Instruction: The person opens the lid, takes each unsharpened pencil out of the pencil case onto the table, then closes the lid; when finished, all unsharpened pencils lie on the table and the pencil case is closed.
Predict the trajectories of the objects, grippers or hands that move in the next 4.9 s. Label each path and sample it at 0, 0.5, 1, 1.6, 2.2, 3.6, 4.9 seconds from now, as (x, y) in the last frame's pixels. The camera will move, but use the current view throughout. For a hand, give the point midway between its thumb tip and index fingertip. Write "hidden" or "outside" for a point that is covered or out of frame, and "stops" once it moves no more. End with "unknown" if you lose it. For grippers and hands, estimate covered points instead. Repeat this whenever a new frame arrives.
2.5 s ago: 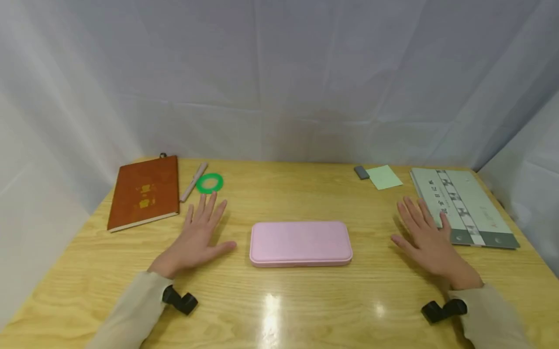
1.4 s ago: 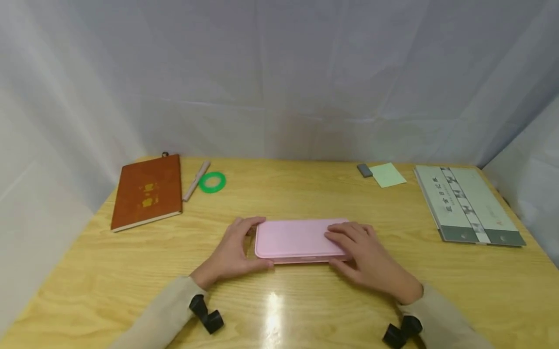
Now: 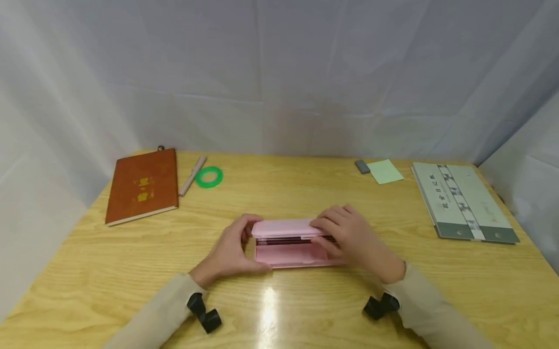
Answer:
pink pencil case: (304, 242) (305, 233) (306, 227) stops
dark blue pencil: hidden hidden hidden (304, 234) (359, 228) (397, 238) (397, 238)
dark blue pencil: hidden hidden hidden hidden hidden (303, 234) (398, 245)
right hand: (303, 229) (304, 190) (298, 199) (305, 232) (359, 229) (306, 235) (407, 249)

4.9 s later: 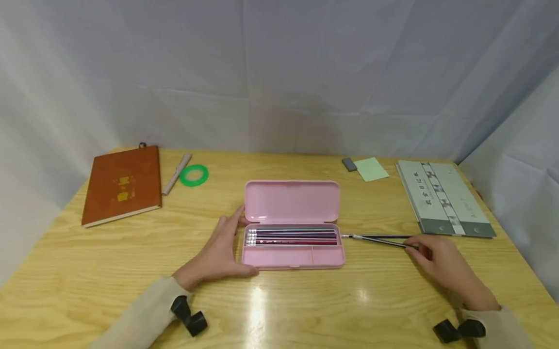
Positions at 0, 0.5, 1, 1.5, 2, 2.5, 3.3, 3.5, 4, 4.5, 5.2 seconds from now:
blue striped pencil: hidden hidden hidden (293, 233) (294, 231) (386, 238) (384, 243) stops
teal pencil: hidden hidden hidden hidden hidden (293, 230) (293, 230) (293, 230) (294, 233) (304, 228) (388, 257)
right hand: (392, 245) (369, 236) (329, 229) (300, 234) (309, 229) (388, 241) (371, 235) (350, 231) (304, 234) (325, 229) (391, 250)

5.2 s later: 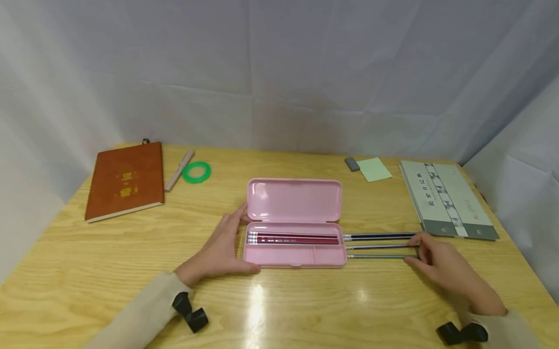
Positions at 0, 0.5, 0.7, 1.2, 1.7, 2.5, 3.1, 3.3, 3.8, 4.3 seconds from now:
teal pencil: (390, 257) (387, 246) stops
red pencil: hidden hidden hidden (294, 236) (293, 235) (385, 243) (387, 250) stops
red pencil: hidden hidden hidden hidden hidden (293, 237) (293, 237) (293, 237) (293, 237) (300, 227)
right hand: (392, 251) (378, 238) (375, 237) (326, 231) (302, 235) (388, 246) (379, 243) (357, 236) (303, 231) (312, 228)

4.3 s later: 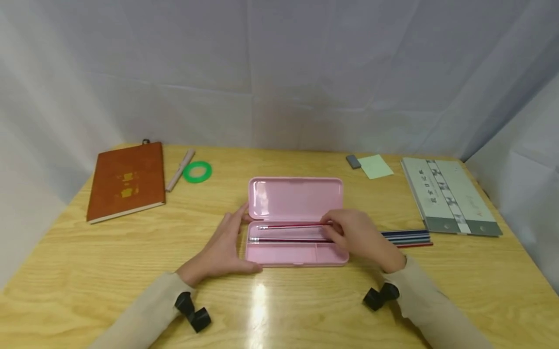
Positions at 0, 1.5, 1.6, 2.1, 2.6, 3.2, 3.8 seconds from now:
red pencil: (301, 226) (392, 248) stops
red striped pencil: (295, 239) (295, 239) (295, 239) (295, 239) (295, 239) (298, 232) (387, 255)
right hand: (314, 226) (381, 237) (382, 237) (366, 230) (303, 233) (303, 230) (383, 252)

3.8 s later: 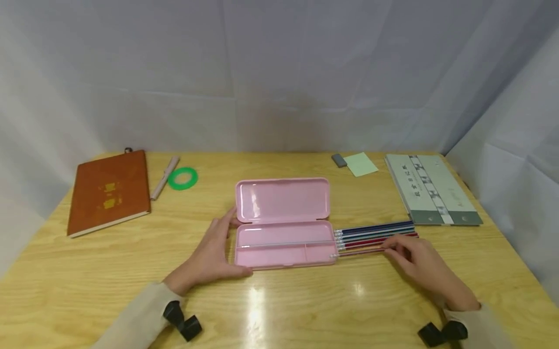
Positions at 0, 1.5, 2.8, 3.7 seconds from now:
pink pencil case: (285, 224) (285, 224) (285, 224) (287, 237)
dark blue striped pencil: (285, 244) (289, 242) (380, 251) (381, 252)
right hand: (371, 248) (303, 241) (373, 247) (323, 205)

